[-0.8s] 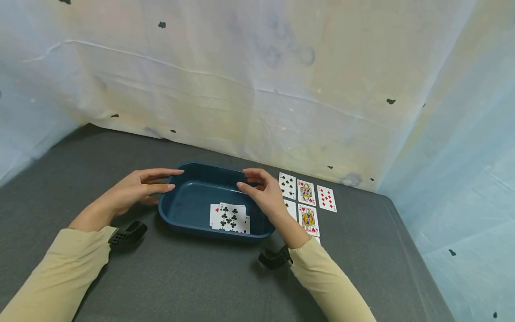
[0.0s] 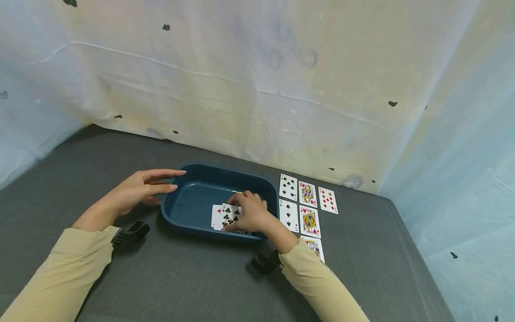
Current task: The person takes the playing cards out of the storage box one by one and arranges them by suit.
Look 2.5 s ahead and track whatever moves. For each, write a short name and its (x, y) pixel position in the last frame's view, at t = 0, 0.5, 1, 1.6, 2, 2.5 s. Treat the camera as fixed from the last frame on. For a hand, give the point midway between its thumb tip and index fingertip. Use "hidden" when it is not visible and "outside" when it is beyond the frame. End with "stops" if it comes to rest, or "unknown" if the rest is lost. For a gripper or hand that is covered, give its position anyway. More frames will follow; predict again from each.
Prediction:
ten of diamonds card: hidden hidden hidden hidden (239, 219) (248, 192)
nine of clubs card: (230, 219) (228, 217) (231, 223) (227, 222) (220, 222) (220, 222)
right hand: (221, 218) (224, 217) (228, 220) (228, 213) (231, 213) (256, 192)

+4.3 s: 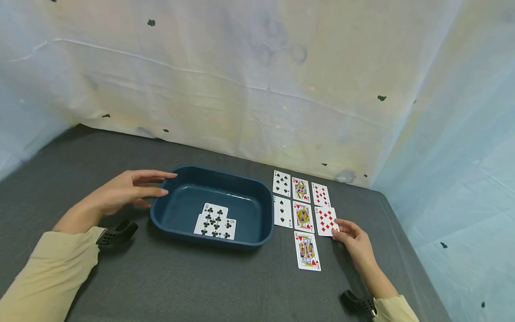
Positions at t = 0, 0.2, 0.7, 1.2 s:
right hand: (332, 226) (329, 228) (325, 228) (310, 212)

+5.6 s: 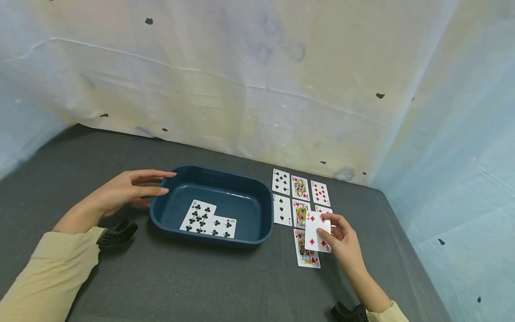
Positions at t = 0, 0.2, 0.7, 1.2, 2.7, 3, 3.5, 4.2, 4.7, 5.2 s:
four of diamonds card: (318, 232) (325, 238) (335, 252) stops
nine of clubs card: (198, 218) (198, 218) (198, 218) (198, 218) (198, 218) (198, 218) (198, 218) (199, 219) (194, 216) (210, 195)
right hand: (316, 223) (323, 230) (333, 241) (331, 251) (255, 193) (233, 192) (205, 199) (199, 220) (198, 209) (215, 185)

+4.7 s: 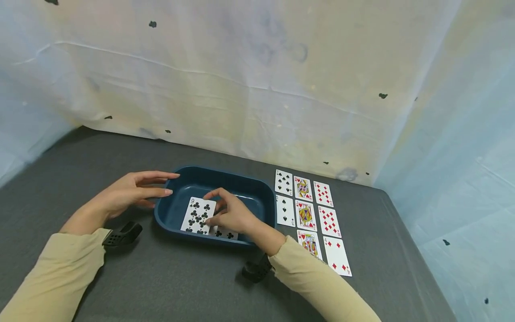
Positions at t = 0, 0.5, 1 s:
nine of clubs card: (198, 216) (214, 196) (246, 190)
right hand: (201, 210) (218, 186) (250, 178)

